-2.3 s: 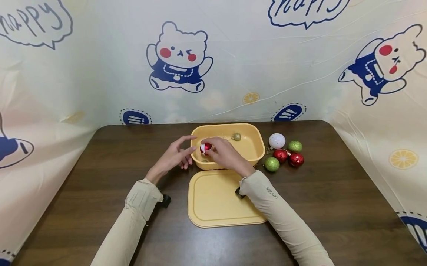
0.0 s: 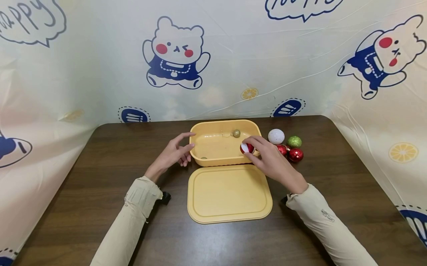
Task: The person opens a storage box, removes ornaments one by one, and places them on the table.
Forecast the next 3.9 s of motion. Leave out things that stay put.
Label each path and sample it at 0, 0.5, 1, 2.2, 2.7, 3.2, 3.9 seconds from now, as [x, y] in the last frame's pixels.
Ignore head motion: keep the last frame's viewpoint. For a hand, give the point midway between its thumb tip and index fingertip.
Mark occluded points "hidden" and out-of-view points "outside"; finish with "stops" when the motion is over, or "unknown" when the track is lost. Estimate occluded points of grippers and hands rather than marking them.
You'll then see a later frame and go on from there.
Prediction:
red and white striped ball ornament: [247, 149] [259, 149] [274, 153] [289, 162] stops
right hand: [237, 150] [250, 151] [265, 155] [282, 164] [282, 166] [283, 165] [279, 156]

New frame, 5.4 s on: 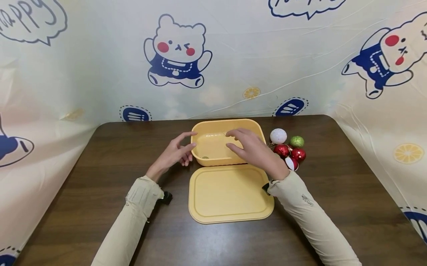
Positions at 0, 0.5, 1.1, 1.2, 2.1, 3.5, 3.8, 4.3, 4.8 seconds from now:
small gold ball ornament: [206, 157] [206, 157] [206, 157] [206, 157] [209, 155] [243, 147] [255, 149] [274, 150] [294, 149]
right hand: [220, 141] [204, 145] [197, 156] [198, 156] [202, 154] [236, 147] [247, 149] [265, 149] [284, 149]

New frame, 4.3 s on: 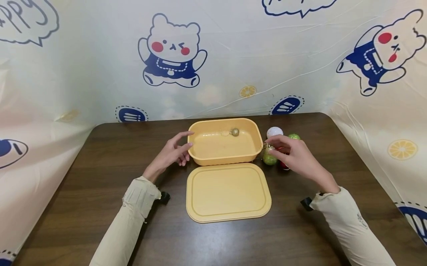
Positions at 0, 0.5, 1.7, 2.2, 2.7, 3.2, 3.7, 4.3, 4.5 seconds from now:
small gold ball ornament: [270, 149] [289, 147] [284, 155] stops
right hand: [262, 148] [280, 147] [281, 152] [281, 150] [278, 145] [267, 141] [247, 133] [230, 130] [227, 130]

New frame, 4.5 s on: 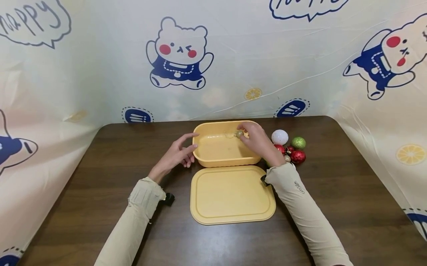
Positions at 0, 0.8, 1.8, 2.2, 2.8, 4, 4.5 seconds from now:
small gold ball ornament: [240, 134] [236, 142] [235, 139] [235, 138] [239, 138] [264, 140] [284, 147]
right hand: [232, 132] [229, 141] [227, 140] [228, 140] [231, 138] [257, 141] [278, 146]

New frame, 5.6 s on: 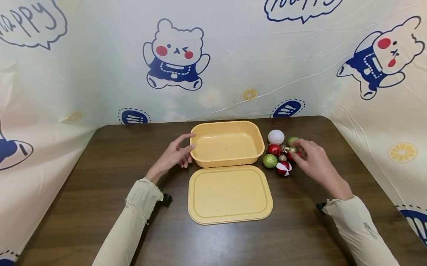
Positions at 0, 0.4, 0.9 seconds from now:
small gold ball ornament: [292, 151] [293, 158] [291, 161]
right hand: [285, 150] [285, 159] [285, 162]

